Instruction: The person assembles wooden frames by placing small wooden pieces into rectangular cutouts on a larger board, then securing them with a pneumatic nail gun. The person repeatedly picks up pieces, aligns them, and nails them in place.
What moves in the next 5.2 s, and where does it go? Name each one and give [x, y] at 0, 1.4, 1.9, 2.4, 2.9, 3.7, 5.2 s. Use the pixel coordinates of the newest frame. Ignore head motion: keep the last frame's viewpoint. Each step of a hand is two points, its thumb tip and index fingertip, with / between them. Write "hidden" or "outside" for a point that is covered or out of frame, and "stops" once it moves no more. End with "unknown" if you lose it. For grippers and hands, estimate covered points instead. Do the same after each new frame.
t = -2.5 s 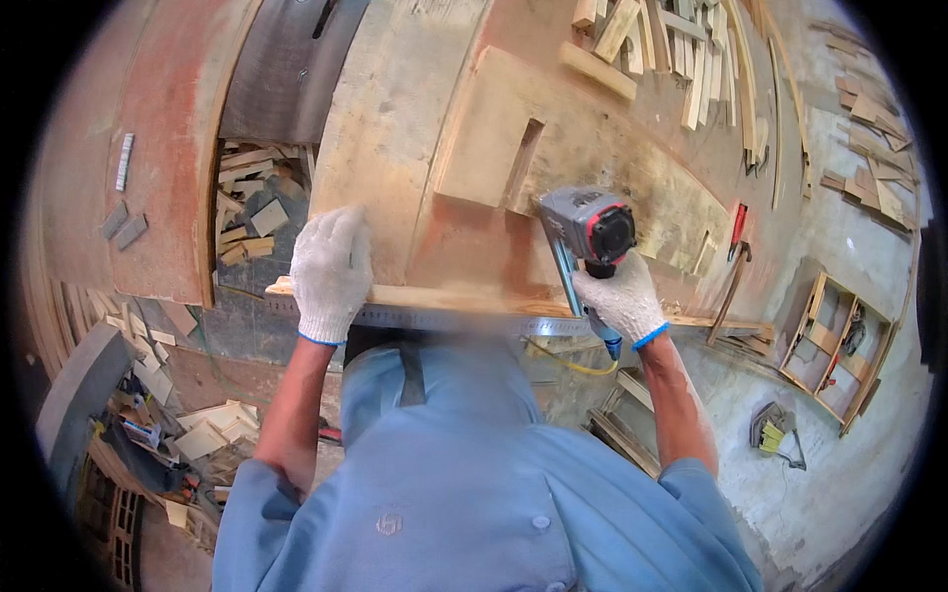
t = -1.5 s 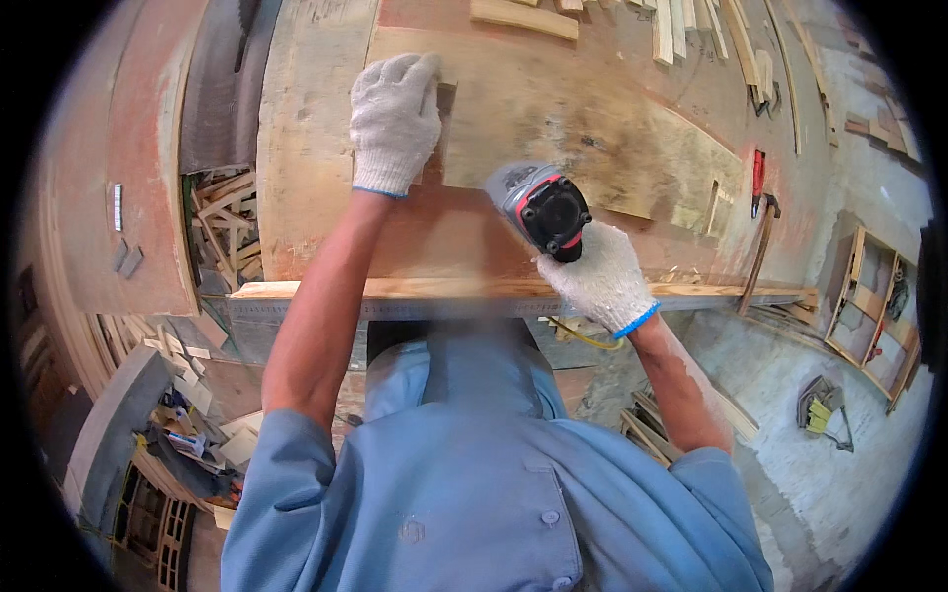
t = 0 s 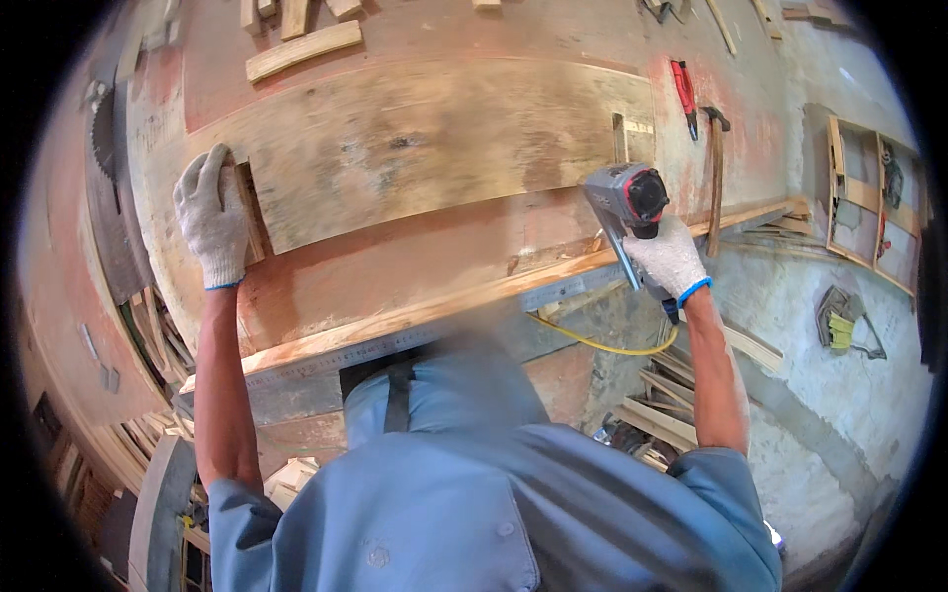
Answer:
gray and red pneumatic nail gun: [625, 204] [655, 155] [649, 125] [585, 75] [688, 105] [698, 187] [698, 187]
weathered plywood board with two slots: [437, 148] [434, 146] [419, 144] [408, 144] [442, 139] [407, 144] hidden
left hand: [226, 172]/[222, 150] [219, 174]/[215, 151] [221, 176]/[218, 151] [218, 174]/[215, 153] [190, 177]/[173, 165] [179, 189]/[172, 187] [383, 434]/[384, 428]
right hand: [625, 232]/[632, 226] [641, 189]/[641, 187] [636, 155]/[642, 165] [570, 115]/[589, 134] [672, 129]/[682, 124] [640, 147]/[631, 145] [480, 309]/[484, 307]

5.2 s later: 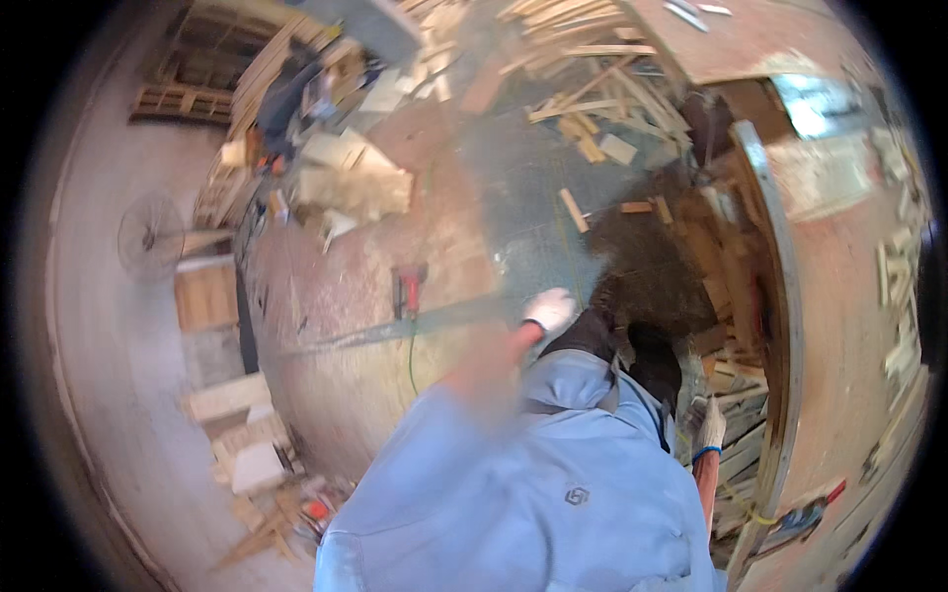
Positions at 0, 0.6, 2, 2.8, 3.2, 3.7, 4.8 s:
claw hammer with wooden handle: [844, 488] [844, 488] [844, 488] [844, 488] [844, 488] [844, 488] [806, 514]
stained plywood board with two slots: hidden hidden [602, 483] [585, 507] [594, 578] [721, 572] [843, 346]
left hand: [553, 311]/[550, 311] [788, 445]/[794, 435] [788, 414]/[798, 398] [782, 462]/[787, 453] [732, 531]/[744, 533] outside/[799, 582] [845, 309]/[862, 317]
right hand: [704, 391]/[693, 394] [625, 436]/[615, 432] [591, 467]/[597, 460] [540, 527]/[541, 518] outside outside/[579, 587] [760, 519]/[755, 529]

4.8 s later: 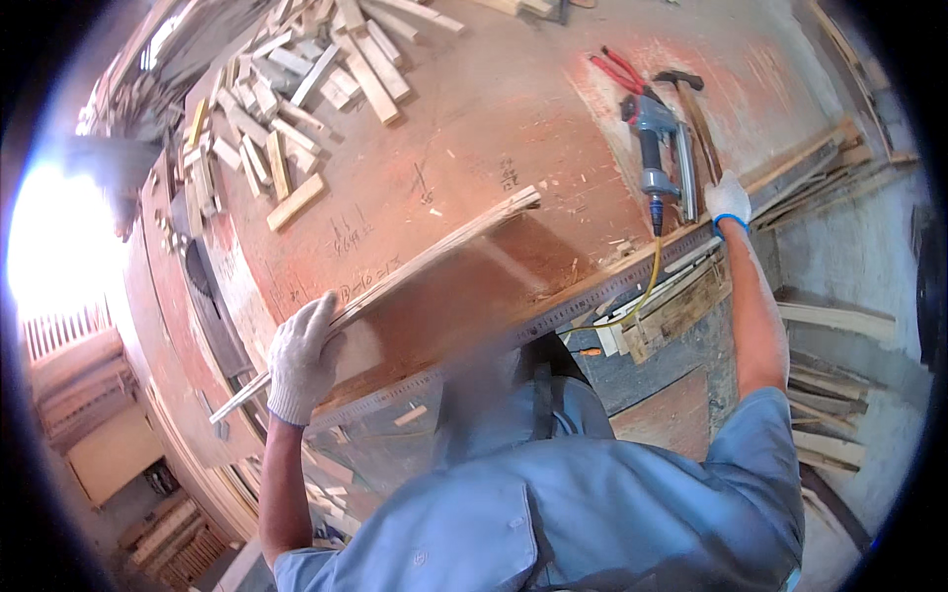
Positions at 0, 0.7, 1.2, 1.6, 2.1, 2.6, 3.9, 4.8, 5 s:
claw hammer with wooden handle: [696, 121] [627, 284] [619, 269] [618, 269] [580, 252] [531, 170] [570, 207] [568, 198] [568, 215]
stained plywood board with two slots: [388, 284] [402, 286] [403, 293] [402, 295] [400, 288] [372, 254] [398, 263] [379, 234] [388, 257]
pale plywood board with two slots: [385, 277] [399, 280] [399, 286] [398, 287] [395, 279] [351, 220] [385, 240] [367, 201] [377, 235]
left hand: [337, 336]/[332, 296] [360, 325]/[372, 287] [366, 330]/[377, 292] [369, 333]/[379, 297] [363, 326]/[376, 290] [339, 264]/[331, 257] [345, 302]/[342, 285] [327, 275]/[322, 274] [341, 294]/[337, 288]
right hand: [708, 184]/[722, 183] [606, 327]/[608, 342] [595, 313]/[599, 316] [592, 312]/[598, 320] [568, 299]/[590, 298] [534, 238]/[559, 240] [557, 272]/[570, 288] [547, 252]/[559, 273] [552, 273]/[565, 296]

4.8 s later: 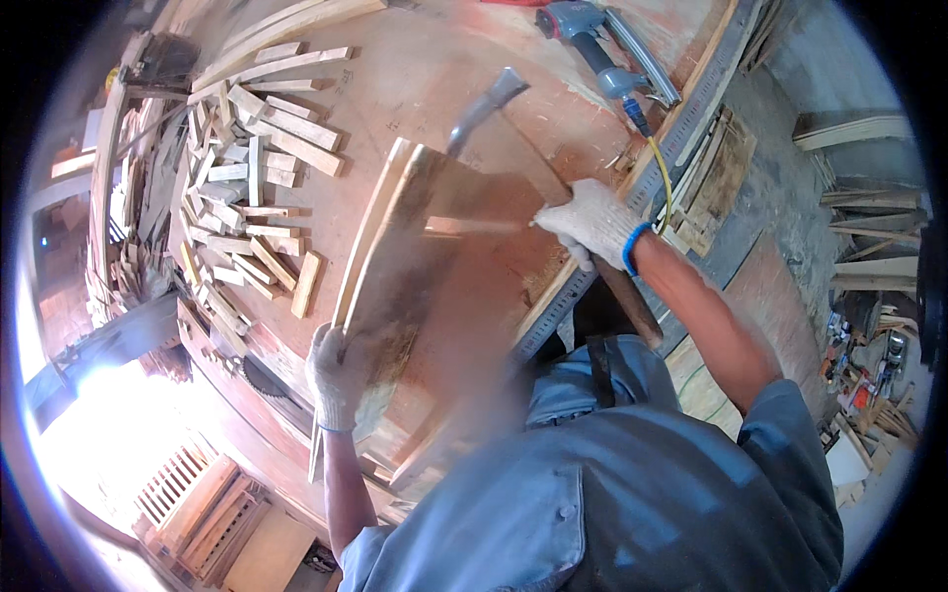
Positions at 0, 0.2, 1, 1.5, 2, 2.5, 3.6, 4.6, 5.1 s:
claw hammer with wooden handle: [529, 155] [540, 174] [594, 165] [570, 220] [543, 226] [492, 195] [438, 213] [411, 251] [370, 241]
stained plywood board with two slots: [382, 281] [400, 297] [224, 344] [411, 344] [366, 341] [318, 321] [326, 340] [319, 306] [299, 300]
pale plywood board with two slots: [355, 259] [379, 284] hidden hidden [385, 349] [343, 330] [344, 346] [344, 319] [335, 314]
left hand: [356, 341]/[352, 343] [376, 352]/[370, 348] [187, 377]/[188, 361] [350, 450]/[351, 443] [356, 444]/[352, 446] [318, 394]/[307, 388] [326, 399]/[318, 394] [326, 368]/[319, 358] [312, 358]/[305, 347]
right hand: [539, 218]/[563, 232] [556, 234]/[581, 251] [583, 204]/[586, 214] [580, 270]/[595, 283] [553, 289]/[566, 297] [501, 275]/[526, 276] [465, 278]/[491, 254] [442, 296]/[458, 280] [412, 291]/[427, 273]

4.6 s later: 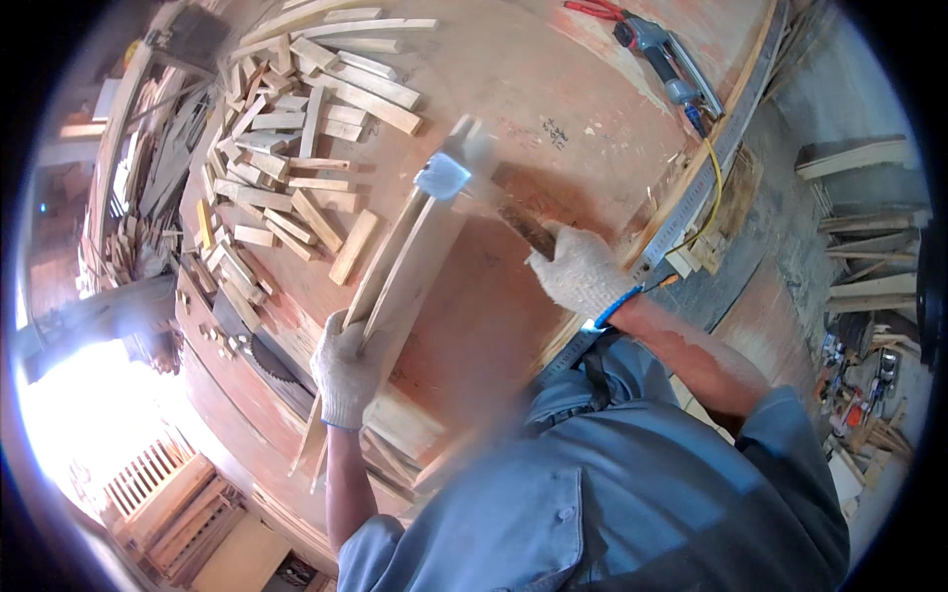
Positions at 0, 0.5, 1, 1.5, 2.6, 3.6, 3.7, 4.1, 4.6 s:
claw hammer with wooden handle: [501, 210] [453, 197] [620, 139] [598, 156] [523, 170] [420, 188] [431, 191] [577, 141] [646, 193]
stained plywood board with two slots: [379, 263] [355, 255] [416, 279] [414, 278] [391, 278] [360, 251] [367, 265] [380, 268] [407, 296]
pale plywood board with two slots: [407, 281] [408, 277] [435, 295] [427, 290] [406, 304] [420, 287] [421, 296] [418, 289] [489, 344]
left hand: [378, 337]/[369, 325] [361, 324]/[353, 311] [406, 350]/[391, 336] [403, 348]/[390, 336] [390, 345]/[382, 340] [375, 318]/[362, 327] [376, 325]/[362, 335] [382, 336]/[369, 332] [508, 396]/[493, 356]
right hand: [531, 257]/[544, 245] [493, 254]/[507, 239] [608, 220]/[605, 225] [602, 241]/[604, 247] [565, 222]/[587, 224] [450, 250]/[462, 244] [455, 251]/[465, 248] [566, 209]/[569, 222] [646, 249]/[654, 255]

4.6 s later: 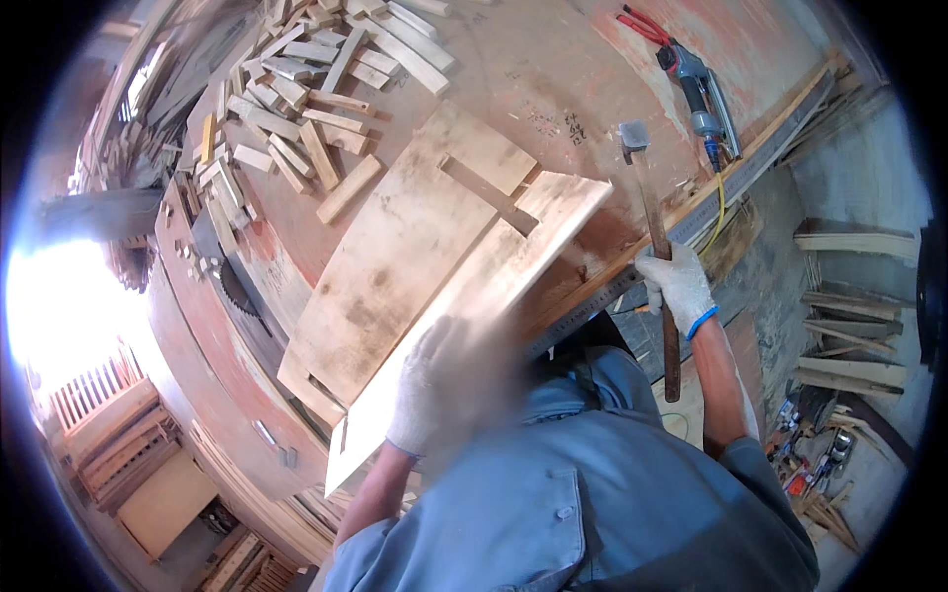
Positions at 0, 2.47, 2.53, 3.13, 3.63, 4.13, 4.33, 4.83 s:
claw hammer with wooden handle: [650, 204] [611, 64] [626, 59] [403, 226] [351, 262] [372, 242] [373, 260] [586, 76]
pale plywood board with two slots: [467, 303] [432, 343] [435, 339] [442, 334] [442, 334] [442, 334] [442, 334] [492, 289]
left hand: [469, 369]/[464, 324] [332, 347]/[334, 344] [341, 337]/[342, 336] [383, 329]/[366, 325] [382, 329]/[370, 322] [380, 330]/[368, 324] [381, 328]/[370, 323] [365, 347]/[349, 339]
right hand: [638, 257]/[644, 265] [633, 105]/[640, 92] [645, 102]/[654, 90] [430, 238]/[432, 219] [358, 259]/[354, 246] [396, 248]/[395, 233] [402, 261]/[401, 248] [604, 121]/[618, 120]

